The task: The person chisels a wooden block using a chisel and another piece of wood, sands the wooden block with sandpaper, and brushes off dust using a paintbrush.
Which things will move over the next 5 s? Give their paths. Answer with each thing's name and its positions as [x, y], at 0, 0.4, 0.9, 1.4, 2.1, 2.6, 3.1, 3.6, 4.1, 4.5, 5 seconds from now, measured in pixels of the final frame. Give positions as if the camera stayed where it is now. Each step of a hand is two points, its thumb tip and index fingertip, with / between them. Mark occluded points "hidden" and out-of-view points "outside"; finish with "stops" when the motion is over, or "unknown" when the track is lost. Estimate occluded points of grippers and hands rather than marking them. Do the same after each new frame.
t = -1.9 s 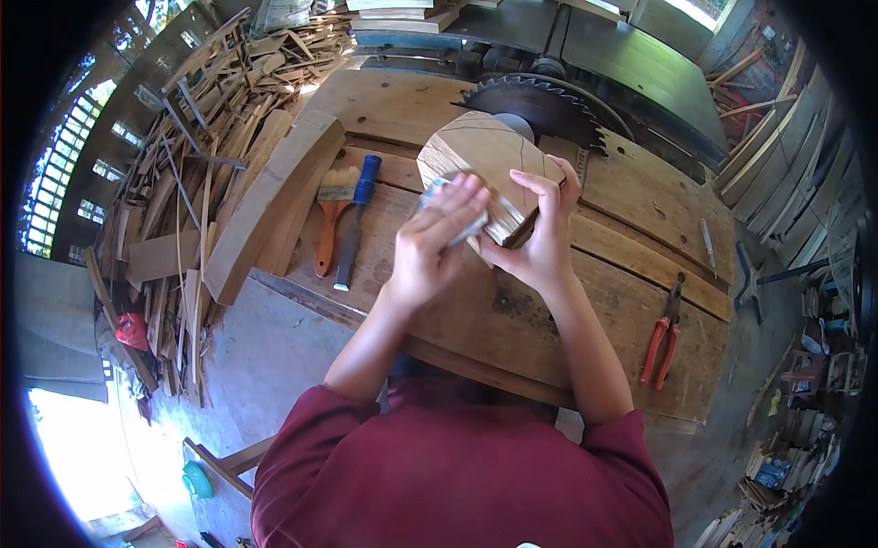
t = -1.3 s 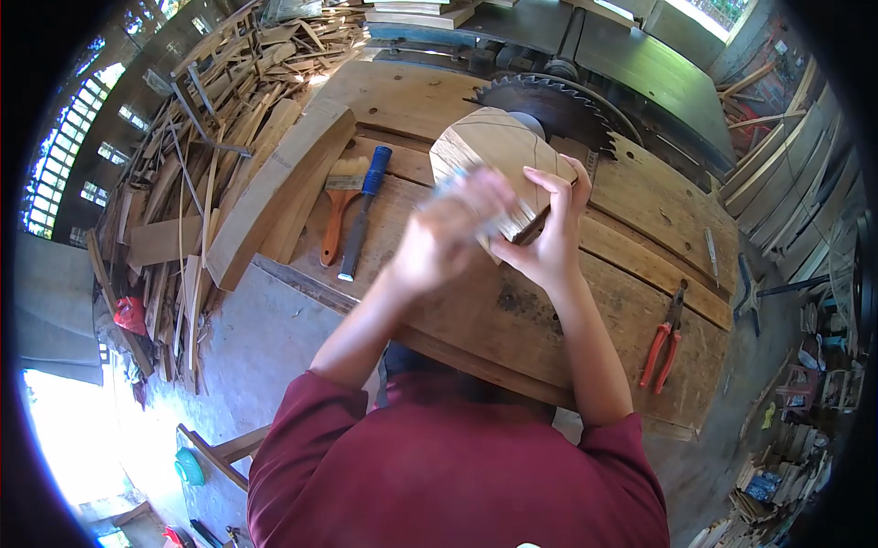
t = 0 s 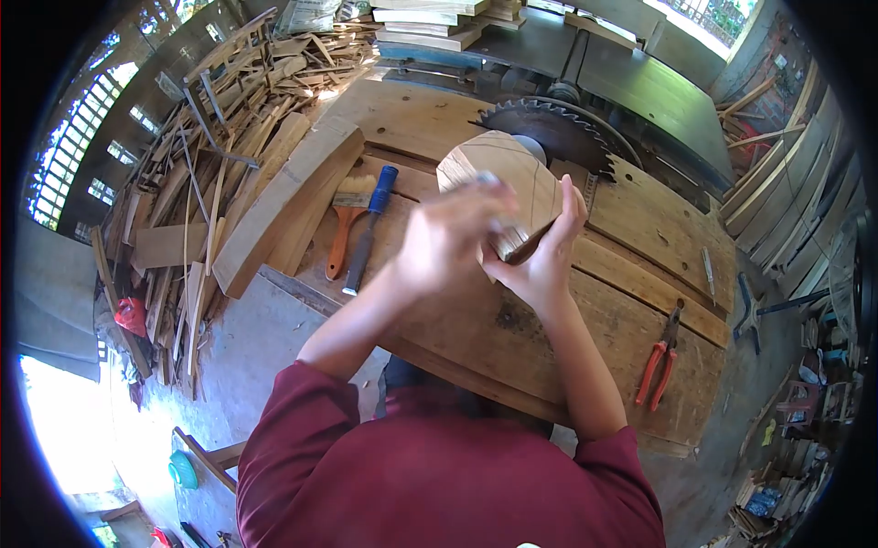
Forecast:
piece of sandpaper: [494, 205] [507, 228] [461, 162] [474, 172] [469, 171] [481, 220] [493, 225] [482, 232] [469, 239] [468, 227] [501, 257]
left hand: [482, 220]/[508, 208] [507, 246]/[528, 237] [473, 176]/[480, 163] [470, 188]/[494, 175] [469, 187]/[492, 168] [486, 255]/[521, 238] [507, 264]/[531, 246] [494, 268]/[522, 246] [475, 274]/[509, 253] [464, 249]/[500, 228] [492, 274]/[521, 258]

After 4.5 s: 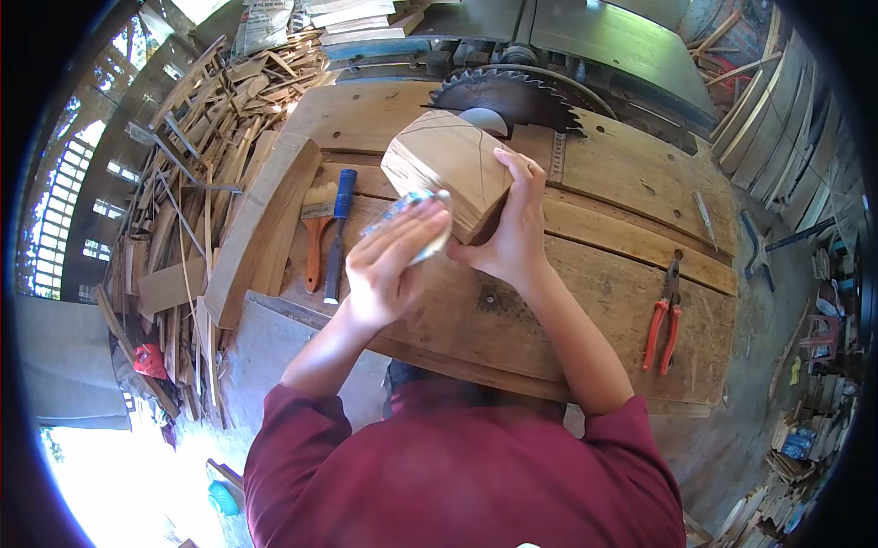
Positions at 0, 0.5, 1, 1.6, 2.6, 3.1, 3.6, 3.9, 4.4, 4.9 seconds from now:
piece of sandpaper: [412, 219] [457, 242] [461, 217] [434, 218] [438, 217] [385, 263] [386, 275] stops
orange-handled paintbrush: [316, 227] [316, 227] [316, 227] [316, 227] [316, 227] [316, 227] [316, 227] [316, 227] [328, 198] [369, 200]
left hand: [416, 242]/[444, 213] [455, 261]/[479, 239] [471, 246]/[502, 216] [457, 248]/[483, 220] [462, 247]/[487, 217] [393, 275]/[404, 249] [363, 256]/[356, 243] [319, 259]/[300, 246] [280, 229]/[285, 213] [371, 205]/[363, 193]

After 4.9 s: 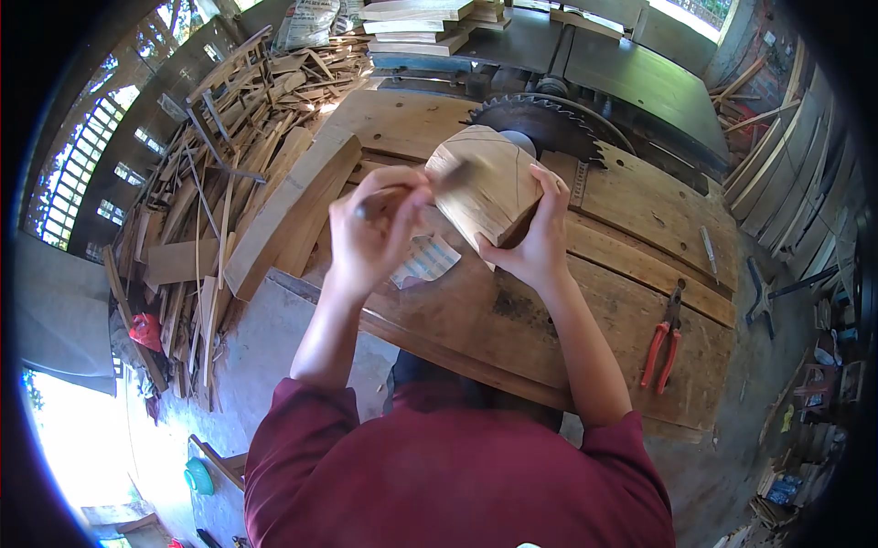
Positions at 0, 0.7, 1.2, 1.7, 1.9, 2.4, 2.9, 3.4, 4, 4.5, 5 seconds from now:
orange-handled paintbrush: [418, 189] [451, 230] [437, 198] [385, 167] [455, 239] [431, 197] [379, 163] [420, 213] [373, 218] [370, 225] [375, 219]
left hand: [423, 192]/[417, 181] [432, 231]/[434, 222] [414, 181]/[414, 179] [395, 168]/[388, 165] [431, 231]/[430, 219] [403, 176]/[405, 170] [384, 169]/[383, 161] [373, 186]/[377, 185] [371, 242]/[369, 230] [381, 271]/[382, 245] [392, 265]/[394, 240]

